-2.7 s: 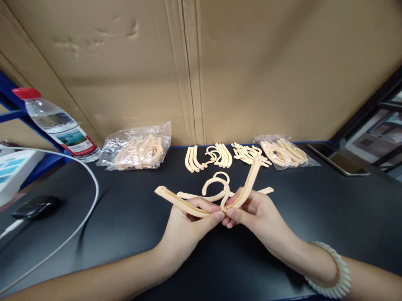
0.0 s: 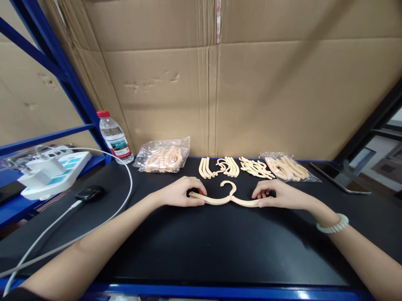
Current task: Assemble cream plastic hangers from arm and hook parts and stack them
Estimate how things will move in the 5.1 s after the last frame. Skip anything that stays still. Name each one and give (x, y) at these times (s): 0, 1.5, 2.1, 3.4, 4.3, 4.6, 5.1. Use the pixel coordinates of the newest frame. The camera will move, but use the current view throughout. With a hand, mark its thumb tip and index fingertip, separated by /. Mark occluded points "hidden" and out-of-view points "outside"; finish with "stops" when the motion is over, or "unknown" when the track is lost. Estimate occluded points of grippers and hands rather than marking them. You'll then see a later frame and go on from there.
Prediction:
cream hanger arm: (208, 167) (208, 167) (208, 167) hidden (214, 153) (215, 175) (204, 192)
cream hanger hook: (224, 162) (224, 162) (224, 162) (220, 158) (239, 149) (252, 157) (246, 182)
left hand: (204, 204)/(207, 198) (200, 178)/(200, 180) (203, 173)/(206, 170) unknown
right hand: (256, 204)/(254, 201) (290, 157)/(280, 172) (270, 157)/(265, 172) (220, 165)/(222, 162) (235, 160)/(239, 159) (241, 174)/(244, 170) (238, 197)/(236, 196)

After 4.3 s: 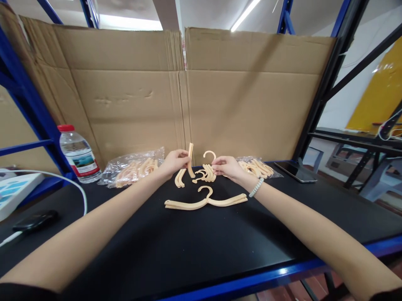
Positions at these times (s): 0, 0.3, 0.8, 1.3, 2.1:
cream hanger arm: (190, 161) (187, 180) (177, 195) (178, 199) (179, 201)
cream hanger hook: (212, 156) (218, 159) (210, 178) (207, 181) (209, 182)
left hand: (193, 157)/(193, 158) (189, 176)/(185, 172) (191, 199)/(186, 199) (192, 202)/(187, 203) (195, 206)/(193, 206)
right hand: (209, 166)/(212, 165) (211, 175)/(214, 172) (207, 194)/(206, 195) (207, 197)/(206, 197) (204, 199)/(209, 199)

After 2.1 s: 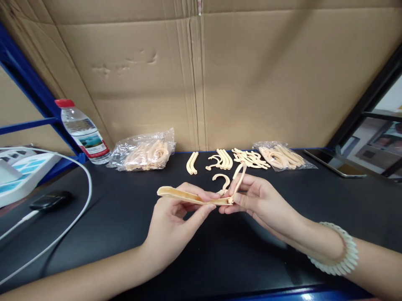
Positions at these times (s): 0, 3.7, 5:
cream hanger arm: (193, 198) (176, 191) (171, 189)
cream hanger hook: (239, 179) (232, 177) (232, 177)
left hand: (214, 204)/(212, 204) (209, 192)/(198, 197) (205, 194)/(195, 196)

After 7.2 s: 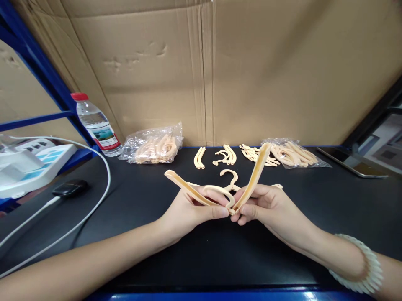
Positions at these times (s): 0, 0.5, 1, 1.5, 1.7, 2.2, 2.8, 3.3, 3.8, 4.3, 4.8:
cream hanger arm: (196, 195) (196, 196) (197, 196) (196, 195) (197, 195) (192, 182) (210, 192) (210, 203) stops
cream hanger hook: (223, 193) (224, 196) (227, 194) (230, 181) (230, 180) (224, 168) (242, 173) (233, 180) stops
cream hanger arm: (254, 180) (256, 181) (255, 181) (252, 177) (253, 177) (257, 185) (262, 191) (256, 200) (258, 206) stops
left hand: (233, 213)/(233, 209) (236, 214)/(237, 212) (236, 213)/(235, 209) (237, 206)/(237, 202) (237, 203)/(237, 201) (221, 188)/(216, 185) (207, 193)/(206, 185) (205, 202)/(210, 191) (214, 212)/(219, 194) (214, 216)/(224, 200) (213, 210)/(227, 202)
right hand: (236, 209)/(233, 201) (239, 209)/(236, 204) (235, 208)/(234, 204) (233, 206)/(234, 201) (232, 203)/(233, 198) (258, 185)/(259, 182) (268, 192)/(267, 185) (262, 201)/(262, 191) (265, 215)/(256, 195) (266, 215)/(260, 201) (267, 218)/(258, 202)

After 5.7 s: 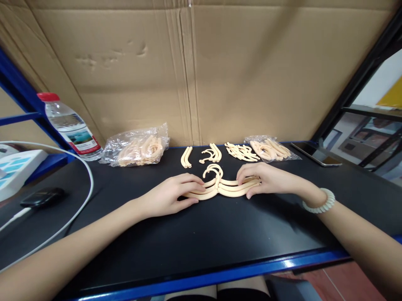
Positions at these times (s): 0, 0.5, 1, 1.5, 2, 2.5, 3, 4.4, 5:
cream hanger arm: (187, 157) (187, 157) (187, 157) (187, 157) (184, 160) (188, 158) (193, 154) (158, 177) (161, 183)
cream hanger hook: (209, 153) (209, 153) (209, 153) (209, 153) (208, 155) (208, 152) (217, 147) (221, 168) (220, 165)
left hand: (197, 199)/(209, 194) (186, 169)/(190, 166) (181, 160)/(183, 157) (195, 153)/(194, 149) (191, 157)/(191, 152) (195, 165)/(197, 162) (195, 160)/(199, 163) (208, 177)/(199, 173) (211, 183)/(202, 178)
right hand: (245, 200)/(240, 189) (259, 150)/(256, 150) (238, 152)/(236, 154) (209, 151)/(211, 149) (203, 156)/(203, 153) (201, 151)/(202, 151) (225, 141)/(222, 142) (213, 177)/(215, 171) (211, 178)/(213, 178)

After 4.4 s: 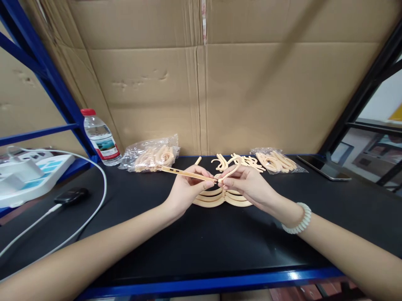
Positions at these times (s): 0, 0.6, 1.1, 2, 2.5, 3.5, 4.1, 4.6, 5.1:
cream hanger arm: (187, 174) (191, 177) (195, 182) (191, 174) (183, 175) (181, 177) (190, 177) (195, 179) (195, 182)
cream hanger hook: (229, 173) (229, 170) (229, 173) (227, 167) (219, 161) (217, 157) (211, 166) (211, 179) (214, 183)
cream hanger arm: hidden hidden hidden hidden hidden (237, 139) (236, 165) (244, 166) (241, 170)
left hand: (216, 183)/(208, 179) (219, 188)/(211, 183) (224, 191)/(212, 188) (220, 182)/(209, 183) (211, 173)/(199, 177) (211, 175)/(208, 169) (219, 183)/(218, 179) (222, 195)/(223, 191) (221, 199)/(222, 195)
right hand: (221, 182)/(223, 178) (220, 183)/(221, 184) (220, 185)/(224, 185) (218, 181)/(220, 179) (223, 162)/(229, 166) (239, 151)/(238, 154) (233, 169)/(229, 174) (226, 188)/(223, 182) (224, 194)/(224, 187)

